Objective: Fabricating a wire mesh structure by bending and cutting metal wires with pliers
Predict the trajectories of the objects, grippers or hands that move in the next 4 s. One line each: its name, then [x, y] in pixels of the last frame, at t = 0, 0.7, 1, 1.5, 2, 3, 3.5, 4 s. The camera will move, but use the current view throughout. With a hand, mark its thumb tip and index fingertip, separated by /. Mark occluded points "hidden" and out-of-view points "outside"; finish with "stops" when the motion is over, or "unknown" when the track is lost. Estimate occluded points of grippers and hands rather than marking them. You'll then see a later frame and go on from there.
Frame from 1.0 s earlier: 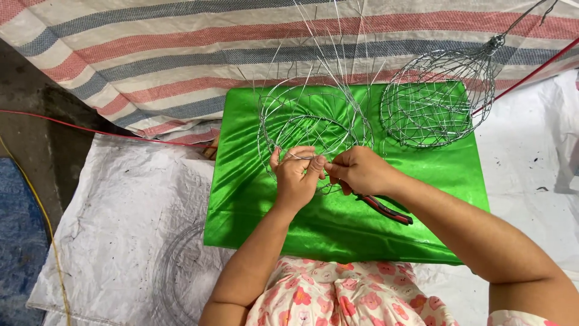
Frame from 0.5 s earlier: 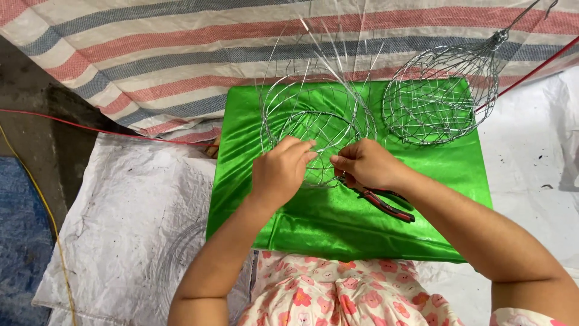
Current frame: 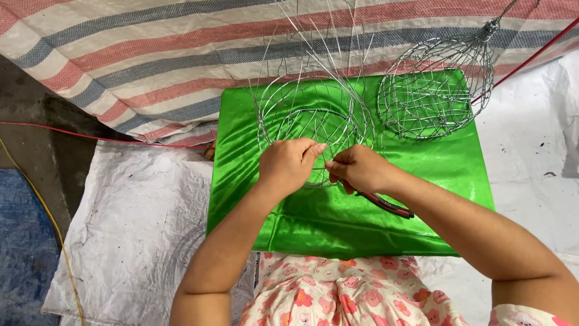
unfinished wire mesh basket: [315, 127] [313, 129] [309, 129] [307, 131] stops
left hand: [318, 146]/[314, 157] [312, 142]/[306, 160] [309, 142]/[306, 158] [311, 141]/[300, 162] [314, 140]/[301, 162] [315, 144]/[302, 169] [268, 163]/[278, 159] [323, 176]/[329, 173]
right hand: [331, 168]/[333, 185] [340, 172]/[348, 175] [336, 170]/[326, 162] [329, 174]/[323, 165] [313, 183]/[310, 179] [313, 184]/[312, 181] [303, 187]/[305, 186] [322, 162]/[322, 170]

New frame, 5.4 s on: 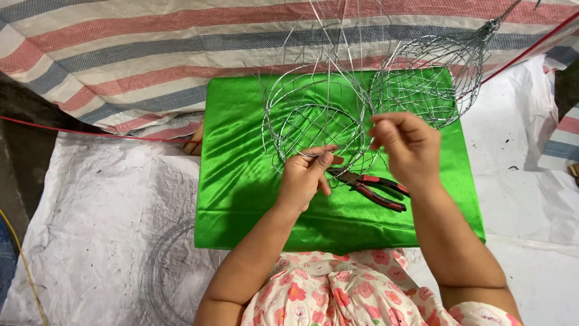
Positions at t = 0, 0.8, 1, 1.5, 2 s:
left hand: [328, 155]/[333, 149] [330, 150]/[334, 148] [327, 156]/[327, 150] [297, 142]/[314, 152] [276, 136]/[304, 152]
right hand: [380, 121]/[374, 118] [367, 143]/[369, 138] [344, 153]/[361, 140] [330, 163]/[330, 155] [324, 164]/[322, 157]

